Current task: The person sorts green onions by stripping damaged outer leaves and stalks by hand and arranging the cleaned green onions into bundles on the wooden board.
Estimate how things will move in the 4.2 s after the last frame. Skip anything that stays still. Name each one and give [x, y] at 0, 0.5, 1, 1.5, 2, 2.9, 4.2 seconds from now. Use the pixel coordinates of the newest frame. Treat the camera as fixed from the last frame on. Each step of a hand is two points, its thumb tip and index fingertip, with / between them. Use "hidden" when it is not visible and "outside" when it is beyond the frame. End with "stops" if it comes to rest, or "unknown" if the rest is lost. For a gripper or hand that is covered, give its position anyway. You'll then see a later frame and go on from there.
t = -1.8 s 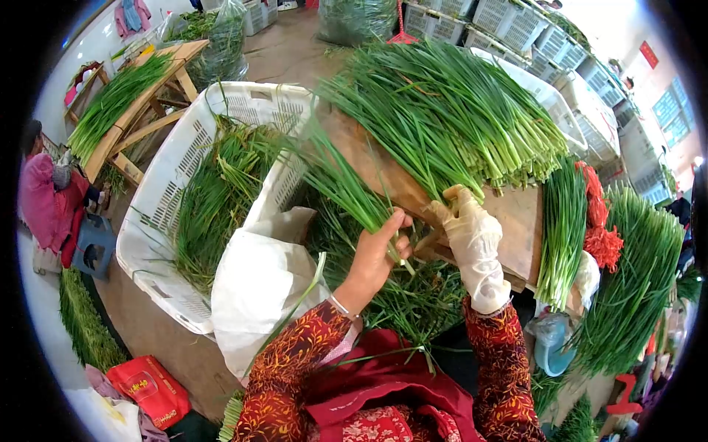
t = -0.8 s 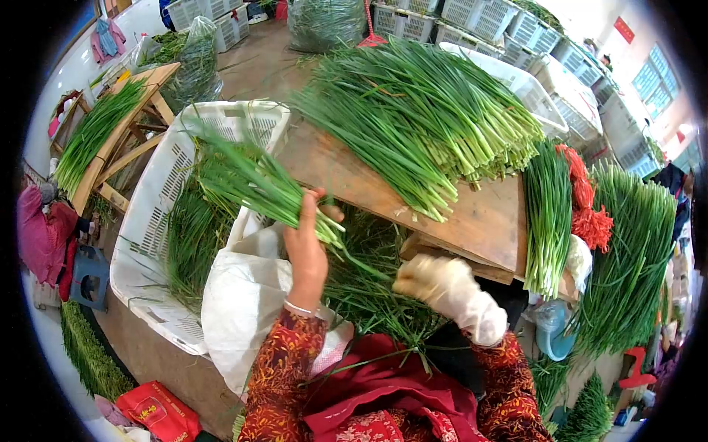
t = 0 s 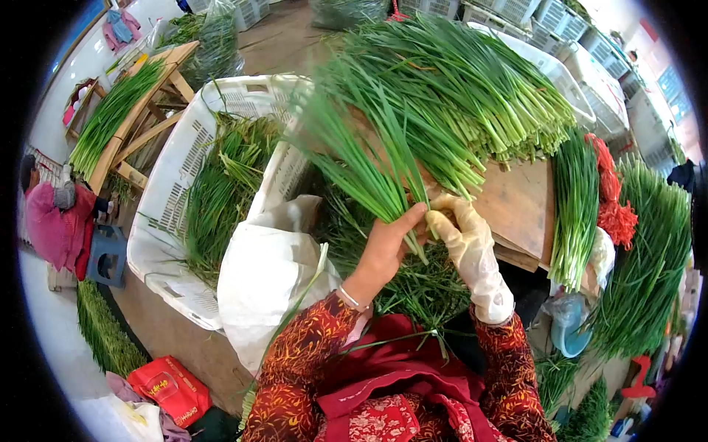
bunch of green onions: [368, 171] [260, 169] [362, 175] [364, 181] [312, 185] [337, 181] [341, 179]
left hand: [418, 212]/[416, 205] [302, 163]/[310, 154] [410, 194]/[414, 192] [414, 212]/[416, 207] [367, 189]/[375, 188] [387, 191]/[391, 185] [388, 199]/[399, 195]
right hand: [426, 216]/[427, 216] [434, 250]/[440, 231] [437, 224]/[446, 221] [429, 224]/[434, 218] [452, 189]/[459, 182] [471, 189]/[476, 187] [411, 234]/[425, 230]

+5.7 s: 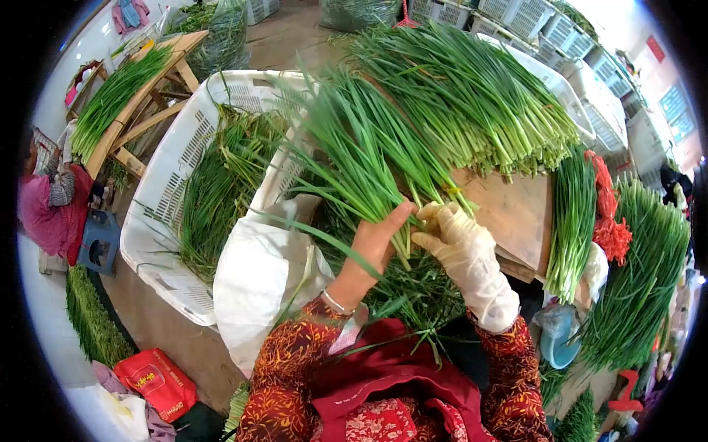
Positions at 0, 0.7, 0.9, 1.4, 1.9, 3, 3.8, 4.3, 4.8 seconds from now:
bunch of green onions: [356, 175] [358, 175] [317, 178] [350, 187] [355, 186] [357, 193] [357, 192] [355, 186] [293, 178]
left hand: [404, 206]/[405, 200] [407, 212]/[412, 205] [346, 181]/[357, 181] [407, 209]/[409, 204] [400, 211]/[407, 207] [396, 220]/[407, 215] [405, 218]/[408, 214] [397, 217]/[401, 205] [372, 200]/[371, 188]
right hand: [420, 237]/[427, 218] [425, 229]/[430, 220] [404, 312]/[409, 299] [432, 239]/[441, 232] [421, 230]/[428, 222] [432, 230]/[422, 239] [419, 238]/[426, 232] [413, 270]/[417, 270] [450, 252]/[450, 245]

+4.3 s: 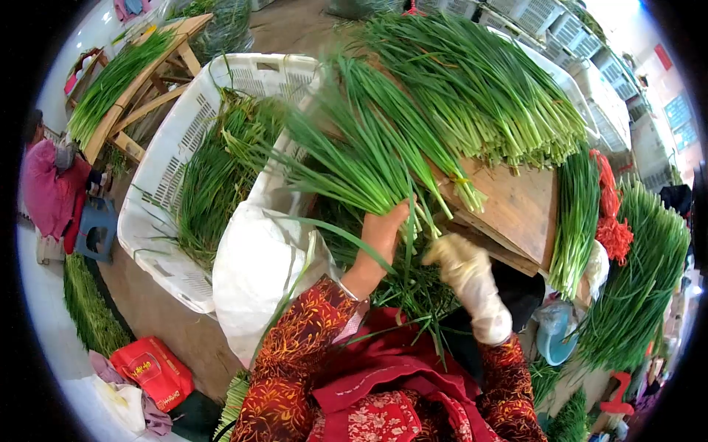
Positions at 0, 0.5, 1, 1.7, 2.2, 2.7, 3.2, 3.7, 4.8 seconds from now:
bunch of green onions: [360, 171] [297, 161] [353, 167] [357, 163] [358, 170] [349, 173] [246, 164] [366, 162] [364, 173]
left hand: [403, 203]/[406, 192] [378, 185]/[377, 174] [407, 205]/[402, 192] [406, 210]/[404, 200] [406, 212]/[405, 202] [399, 207]/[401, 201] [306, 155]/[306, 142] [419, 201]/[422, 193] [420, 216]/[417, 201]
right hand: [418, 257]/[422, 258] [455, 241]/[454, 234] [425, 224]/[417, 230] [420, 212]/[426, 203] [421, 215]/[428, 210] [416, 212]/[424, 204] [432, 295]/[435, 283] [477, 200]/[476, 205] [483, 196]/[488, 190]

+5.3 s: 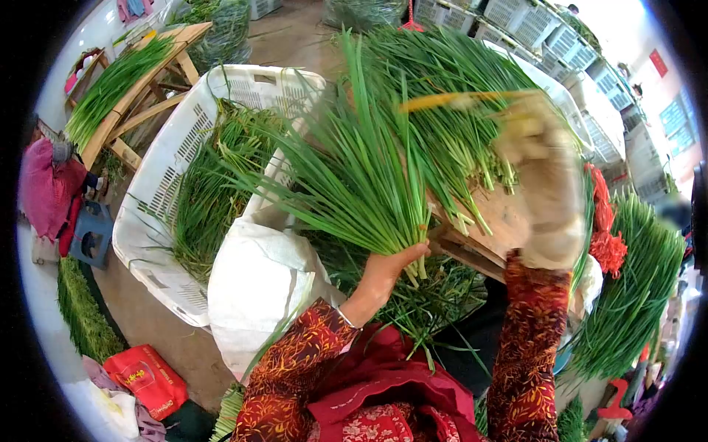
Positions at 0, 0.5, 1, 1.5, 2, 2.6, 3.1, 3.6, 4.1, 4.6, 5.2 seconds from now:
bunch of green onions: [371, 188] [361, 194] [358, 201] [348, 189] [365, 197] [361, 191] [363, 195] [350, 190] [349, 187] [364, 193] [366, 191]
left hand: [423, 248]/[419, 232] [414, 244]/[415, 230] [413, 236]/[411, 224] [396, 218]/[404, 208] [411, 237]/[412, 224] [395, 218]/[411, 212] [409, 229]/[417, 219] [395, 220]/[403, 210] [390, 214]/[395, 209] [417, 239]/[414, 227] [422, 243]/[418, 229]
right hand: [547, 112]/[519, 104] [448, 314]/[454, 304] [424, 214]/[423, 210] [559, 362]/[548, 367] [422, 226]/[427, 222] [453, 348]/[458, 335] [463, 222]/[470, 219] [506, 296]/[498, 285] [471, 223]/[476, 216] [438, 248]/[430, 251] [418, 228]/[426, 222]

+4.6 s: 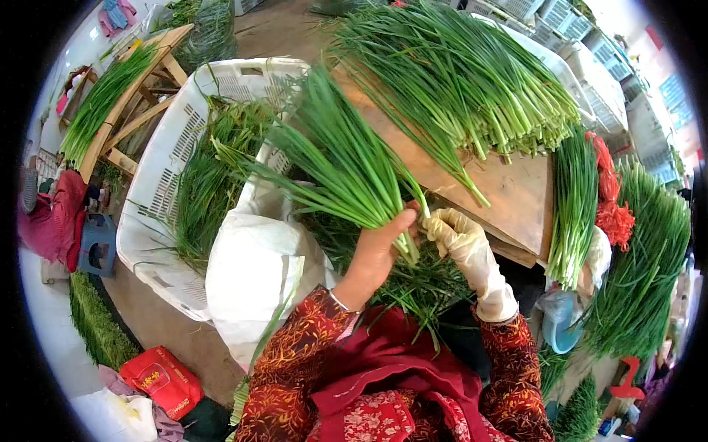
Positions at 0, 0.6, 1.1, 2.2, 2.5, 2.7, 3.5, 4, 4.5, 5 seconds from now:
bunch of green onions: [352, 171] [353, 169] [350, 167] [355, 166] [363, 164] [357, 163] [345, 148] [348, 165] [353, 161] [346, 161]
left hand: [409, 214]/[407, 203] [416, 220]/[412, 205] [417, 221]/[414, 211] [410, 216]/[412, 203] [405, 209]/[411, 203] [404, 211]/[409, 202] [406, 211]/[410, 201] [400, 210]/[410, 201] [405, 214]/[406, 201] [395, 209]/[402, 190]
right hand: [431, 223]/[425, 227] [408, 203]/[416, 196] [406, 211]/[409, 195] [468, 240]/[467, 230] [487, 192]/[496, 188] [482, 191]/[488, 188] [435, 214]/[434, 219] [439, 238]/[440, 231] [418, 192]/[423, 190] [504, 221]/[501, 217]

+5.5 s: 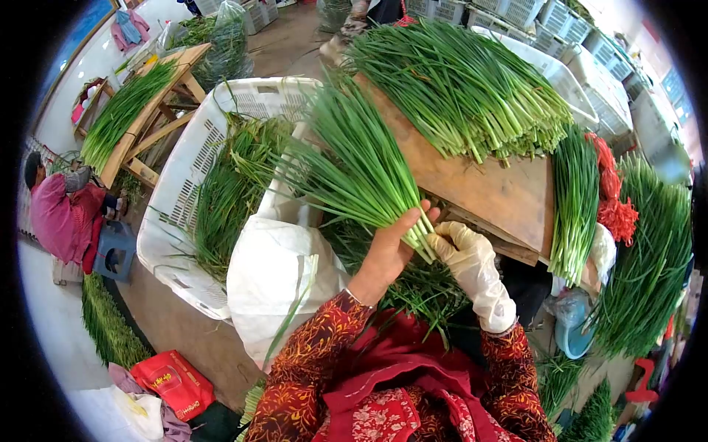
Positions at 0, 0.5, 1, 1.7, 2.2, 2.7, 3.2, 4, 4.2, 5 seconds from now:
bunch of green onions: [363, 171] [374, 167] [361, 194] [408, 176] [421, 196] [415, 219] [526, 223] [521, 299] [538, 286] [597, 201]
left hand: [413, 214]/[419, 205] [411, 221]/[414, 214] [409, 212]/[412, 197] [466, 221]/[468, 207] [477, 248]/[479, 227] [484, 303]/[482, 286] [535, 361]/[540, 345] [501, 404]/[560, 353] [523, 361]/[580, 318] [595, 247]/[592, 248]
right hand: [430, 243]/[438, 233] [428, 201]/[430, 197] [457, 203]/[448, 202] [517, 241]/[504, 213] [512, 224]/[492, 208] [465, 333]/[466, 297] [504, 372]/[493, 333] [508, 397]/[490, 393] [511, 392]/[501, 391] [579, 257]/[567, 265]

